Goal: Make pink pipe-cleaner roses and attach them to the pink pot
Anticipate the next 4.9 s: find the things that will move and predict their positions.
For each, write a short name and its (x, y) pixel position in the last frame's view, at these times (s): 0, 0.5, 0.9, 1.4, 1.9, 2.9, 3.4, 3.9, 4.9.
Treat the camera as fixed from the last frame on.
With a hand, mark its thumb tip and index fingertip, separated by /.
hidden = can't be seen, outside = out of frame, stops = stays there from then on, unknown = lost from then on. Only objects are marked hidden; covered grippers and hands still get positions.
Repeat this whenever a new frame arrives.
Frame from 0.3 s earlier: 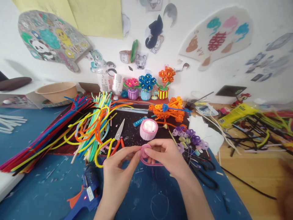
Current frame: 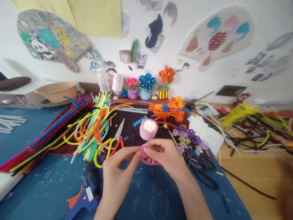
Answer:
left hand: (141, 153)/(143, 150) (141, 153)/(142, 149) (140, 151)/(139, 149) (140, 152)/(141, 149) (140, 153)/(141, 150) (140, 154)/(139, 155) stops
right hand: (141, 149)/(141, 151) (141, 149)/(141, 150) (140, 153)/(138, 150) (139, 151)/(139, 150) (140, 151)/(139, 151) stops

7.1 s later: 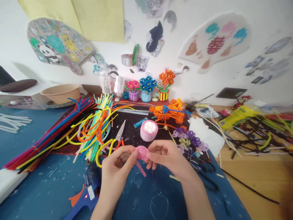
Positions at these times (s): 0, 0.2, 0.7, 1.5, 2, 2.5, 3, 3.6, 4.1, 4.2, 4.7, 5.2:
left hand: (138, 152)/(138, 152) (139, 153)/(138, 153) (141, 152)/(140, 154) (142, 153)/(141, 156) (140, 151)/(138, 154) (141, 151)/(140, 155) (141, 152)/(140, 155) (140, 151)/(139, 152) (138, 150)/(138, 153) (138, 150)/(138, 152) (140, 152)/(139, 160) (139, 152)/(138, 159)
right hand: (143, 157)/(145, 157) (144, 153)/(146, 155) (141, 156)/(142, 154) (138, 155)/(140, 154) (138, 157)/(138, 153) (137, 156)/(139, 154) (138, 155)/(139, 154) (141, 151)/(142, 149) (144, 150)/(146, 148) (144, 149)/(147, 149) (145, 147)/(144, 151) (142, 154)/(144, 152)

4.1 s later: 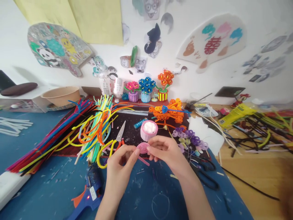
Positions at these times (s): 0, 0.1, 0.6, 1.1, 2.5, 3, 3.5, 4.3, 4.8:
pink pipe-cleaner coil: (143, 149) (142, 148) (143, 153) (143, 152) (141, 151) (137, 148) stops
left hand: (138, 150)/(138, 153) (138, 150)/(139, 152) (140, 152)/(139, 160) (140, 152)/(139, 158) (138, 151)/(138, 157) (137, 149)/(137, 156) (136, 150)/(136, 156) (132, 149)/(133, 152) (135, 151)/(137, 155)
right hand: (144, 150)/(147, 147) (144, 149)/(147, 149) (145, 147)/(145, 151) (143, 154)/(144, 151) (141, 149)/(143, 147) (144, 146)/(139, 148) (144, 145)/(141, 152) (145, 145)/(142, 146) (143, 144)/(142, 147)

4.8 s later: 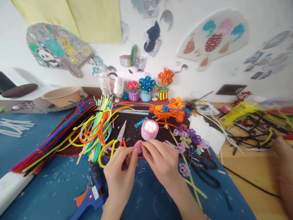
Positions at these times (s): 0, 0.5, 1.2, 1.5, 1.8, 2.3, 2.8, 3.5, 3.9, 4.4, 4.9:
left hand: (136, 150)/(138, 155) (135, 150)/(136, 157) (131, 150)/(132, 155) (131, 149)/(133, 154) (133, 148)/(131, 147) (134, 149)/(136, 148) (131, 149)/(133, 150) (136, 151)/(137, 155) (136, 150)/(137, 154) (136, 149)/(138, 148) (138, 150)/(138, 149)
right hand: (144, 144)/(143, 146) (142, 148)/(142, 150) (153, 146)/(149, 149) (152, 139)/(149, 150) (141, 147)/(138, 150) (140, 149)/(135, 151) (141, 150)/(139, 154) (140, 149)/(142, 152) (139, 157)/(140, 151) (141, 154)/(141, 150) (139, 155)/(143, 153)

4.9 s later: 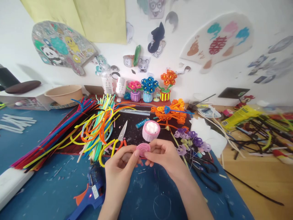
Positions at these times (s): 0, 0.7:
right hand: (141, 155)/(144, 153) (143, 159)/(146, 160)

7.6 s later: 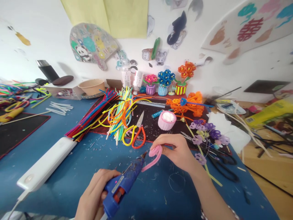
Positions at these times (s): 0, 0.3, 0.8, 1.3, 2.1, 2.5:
pink pipe-cleaner coil: (156, 152) (160, 141) (153, 140) (155, 140) (153, 139) (153, 139)
blue hot glue gun: (120, 186) (113, 172) (108, 169) stops
left hand: (109, 191)/(119, 178) (101, 181)/(107, 165) (120, 159)/(120, 145) (144, 137)/(143, 141) (147, 139)/(146, 145) (147, 139)/(146, 145)
right hand: (154, 146)/(150, 151) (158, 143)/(155, 144) (151, 143)/(152, 144) (154, 143)/(155, 146) (153, 144)/(153, 144) (153, 143)/(154, 144)

